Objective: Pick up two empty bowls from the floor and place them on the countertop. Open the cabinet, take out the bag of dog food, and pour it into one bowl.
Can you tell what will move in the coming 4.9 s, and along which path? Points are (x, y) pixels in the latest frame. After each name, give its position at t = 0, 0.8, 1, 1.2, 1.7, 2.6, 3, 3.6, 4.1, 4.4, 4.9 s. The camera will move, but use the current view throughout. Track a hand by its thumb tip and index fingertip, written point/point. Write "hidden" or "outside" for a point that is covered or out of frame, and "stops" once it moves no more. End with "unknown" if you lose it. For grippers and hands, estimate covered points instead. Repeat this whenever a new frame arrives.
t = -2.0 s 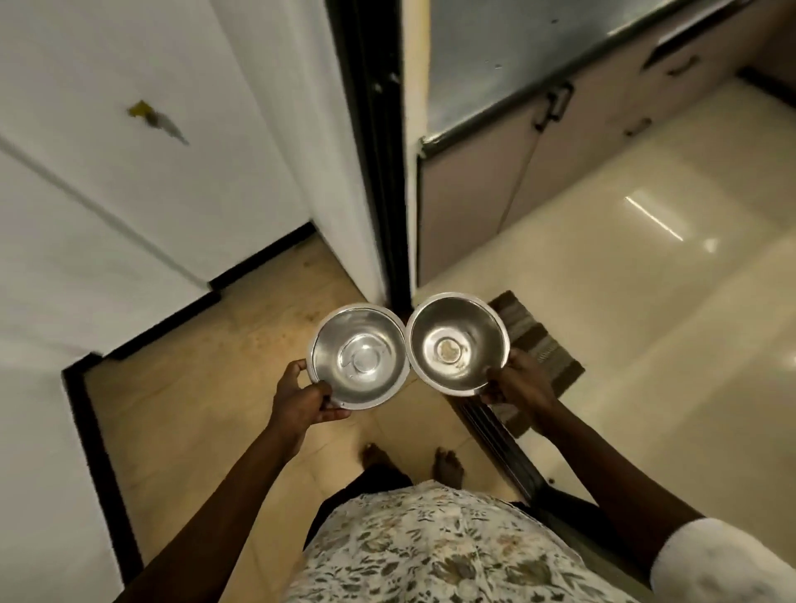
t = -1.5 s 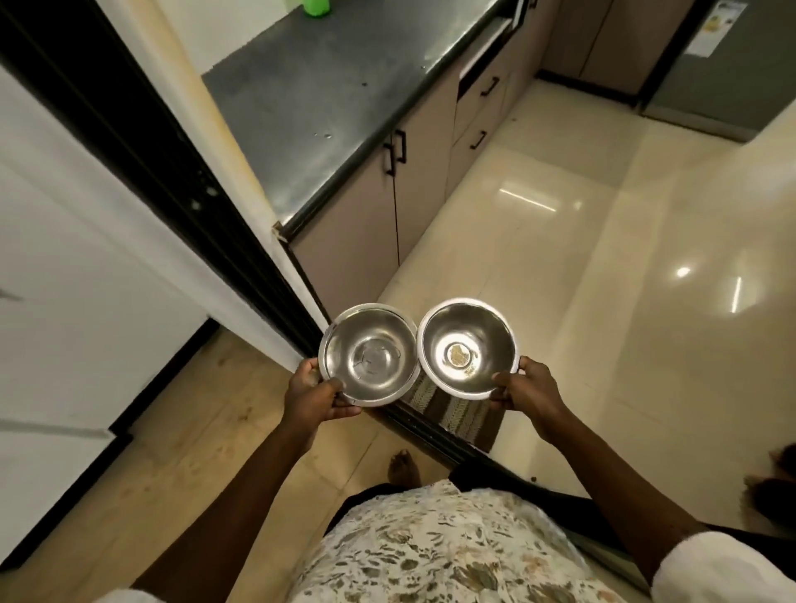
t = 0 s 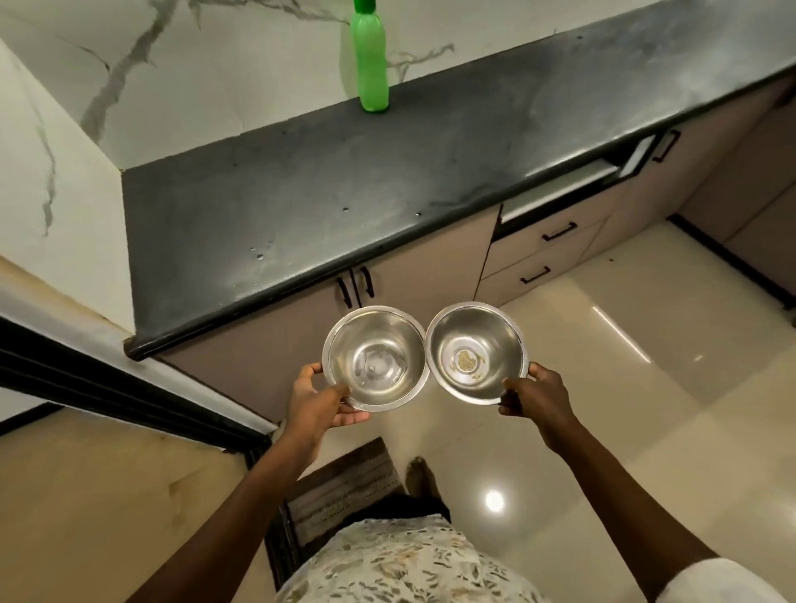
steel bowl: (377, 358) (391, 240) (359, 218) (337, 206) (320, 200) (316, 194) stops
steel bowl: (476, 353) (470, 197) (435, 182) (412, 172) (390, 163) stops
left hand: (353, 386)/(332, 365) (394, 257)/(369, 251) (361, 234)/(338, 229) (334, 220)/(312, 214) (316, 211)/(297, 211) (331, 210)/(323, 216) (368, 164)/(345, 159) outside outside outside outside
right hand: (510, 385)/(508, 378) (503, 206)/(500, 204) (467, 189)/(465, 189) (441, 181)/(439, 181) (416, 169)/(417, 170) (422, 168)/(424, 176) (401, 150)/(403, 141) outside outside outside outside

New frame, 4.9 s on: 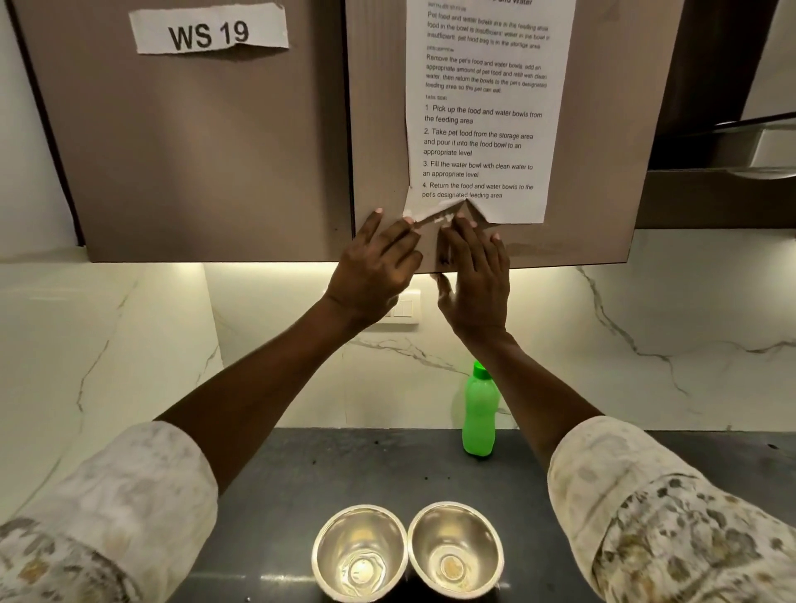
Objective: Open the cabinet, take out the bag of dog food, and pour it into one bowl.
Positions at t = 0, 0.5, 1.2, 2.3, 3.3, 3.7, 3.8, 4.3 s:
brown cabinet door with instruction sheet: (500, 129) (556, 109) (655, 111) (648, 246) stops
yellow dog food bag: hidden hidden (513, 158) (513, 158) (464, 158) (464, 158) (462, 155) (464, 180)
left hand: (397, 256)/(406, 249) (441, 271)/(439, 268) (511, 364)/(490, 275) (486, 341)/(455, 260) (453, 202)/(411, 186) (463, 200)/(434, 200) (463, 202)/(438, 202) (452, 242)/(429, 221)
right hand: (445, 271)/(456, 224) (479, 289)/(502, 234) (586, 305)/(657, 263) (544, 295)/(583, 253) (478, 204)/(495, 199) (473, 196)/(498, 215) (473, 195)/(497, 212) (480, 242)/(503, 237)

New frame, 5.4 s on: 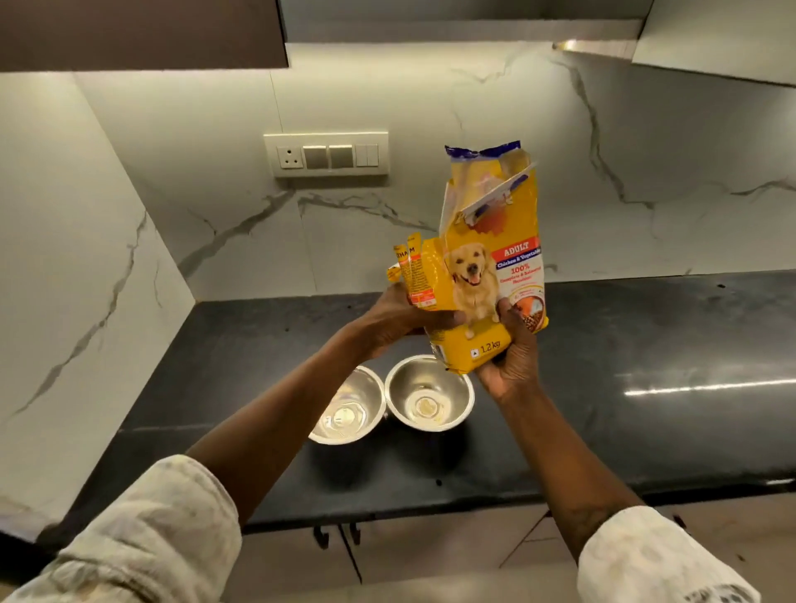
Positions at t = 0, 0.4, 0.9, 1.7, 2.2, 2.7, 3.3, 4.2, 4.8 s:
steel bowl: (429, 393) (429, 393) (440, 364) (421, 337) (423, 337) (430, 341) (437, 342) stops
yellow dog food bag: (483, 261) (513, 285) (521, 274) (477, 274) (477, 278) (481, 282) (486, 284) stops
left hand: (460, 321)/(456, 282) (428, 371)/(413, 348) (403, 354)/(405, 343) (389, 343)/(394, 327) (391, 344)/(395, 327) (397, 347)/(399, 330) (403, 350)/(406, 333) stops
right hand: (493, 299)/(475, 277) (519, 317)/(505, 308) (529, 305)/(513, 293) (499, 299)/(497, 278) (503, 302)/(497, 277) (506, 298)/(503, 272) (512, 298)/(508, 272) (518, 290)/(513, 262) (518, 291)/(511, 263)

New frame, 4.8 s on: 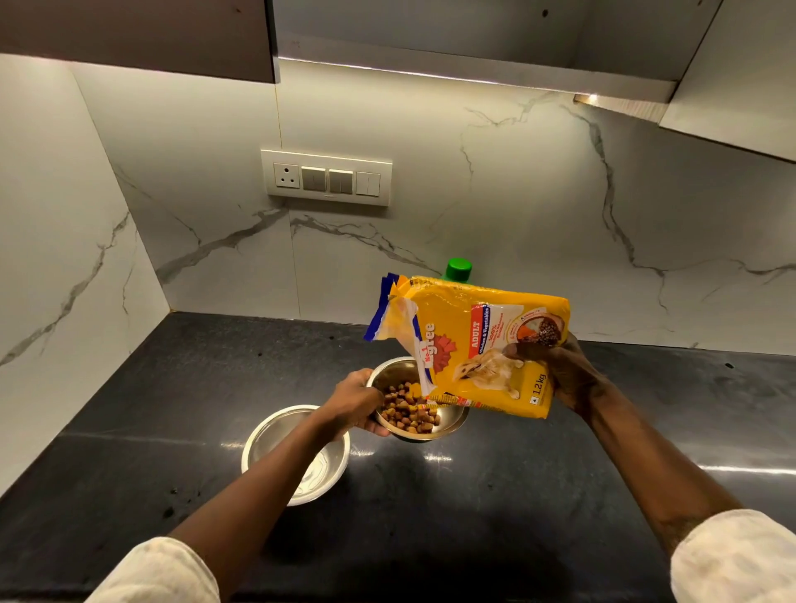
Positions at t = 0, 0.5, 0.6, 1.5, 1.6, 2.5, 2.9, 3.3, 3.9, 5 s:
steel bowl: (417, 399) (420, 402) (420, 403) (423, 408) (423, 407) (426, 406) (428, 411) (438, 436) (433, 431) (433, 431)
yellow dog food bag: (475, 346) (480, 338) (476, 345) (488, 334) (487, 332) (488, 327) (498, 338) (518, 362) (519, 352) (513, 117)
left hand: (381, 401)/(389, 382) (382, 402)/(390, 385) (382, 403)/(390, 385) (385, 407)/(393, 390) (385, 407)/(393, 390) (387, 408)/(394, 389) (390, 417)/(397, 397) (393, 445)/(405, 423) (406, 422)/(396, 414) (430, 241)/(379, 166)
right hand: (509, 355)/(506, 321) (514, 350)/(509, 316) (515, 349)/(509, 316) (522, 343)/(519, 309) (522, 344)/(519, 310) (525, 336)/(520, 300) (533, 353)/(528, 319) (553, 381)/(545, 351) (537, 385)/(522, 365) (498, 221)/(504, 198)

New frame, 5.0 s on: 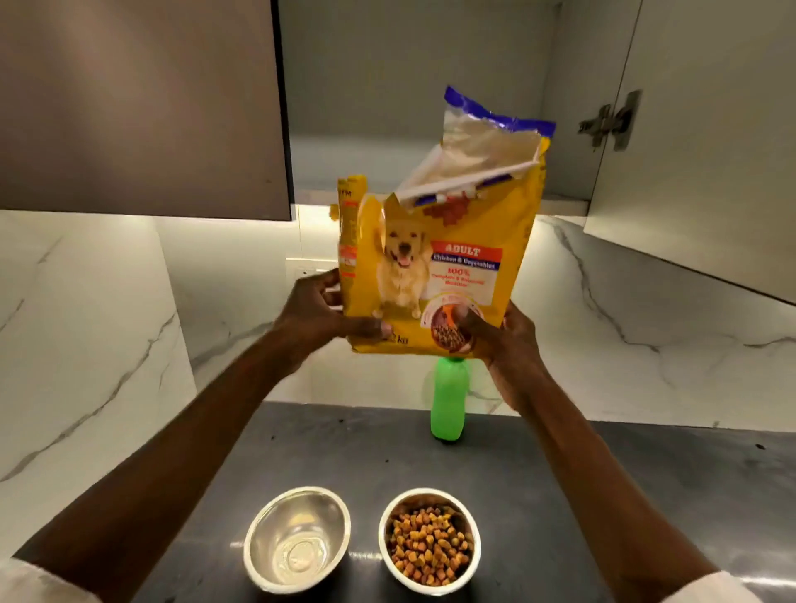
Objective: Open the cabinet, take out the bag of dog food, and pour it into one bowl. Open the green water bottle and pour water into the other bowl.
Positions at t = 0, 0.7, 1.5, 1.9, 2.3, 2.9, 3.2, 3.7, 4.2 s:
yellow dog food bag: (442, 242) (450, 50) (422, 186) (422, 186) (422, 186) (422, 186) (422, 186) (422, 186) hidden
green water bottle: (449, 398) (449, 398) (449, 398) (449, 398) (449, 398) (435, 393) (391, 383) (270, 464) (204, 518)
left hand: (392, 327)/(363, 273) (405, 136)/(392, 112) (385, 191)/(361, 151) (413, 346)/(407, 312) (426, 370)/(412, 339) (441, 404)/(411, 357) (414, 396)/(380, 354) (299, 467)/(271, 406) (232, 529)/(207, 459)
right hand: (455, 310)/(464, 291) (481, 105)/(485, 110) (477, 172)/(501, 158) (440, 316)/(458, 301) (435, 363)/(459, 332) (428, 366)/(441, 354) (390, 357)/(403, 334) (322, 414)/(280, 380) (243, 453)/(215, 429)

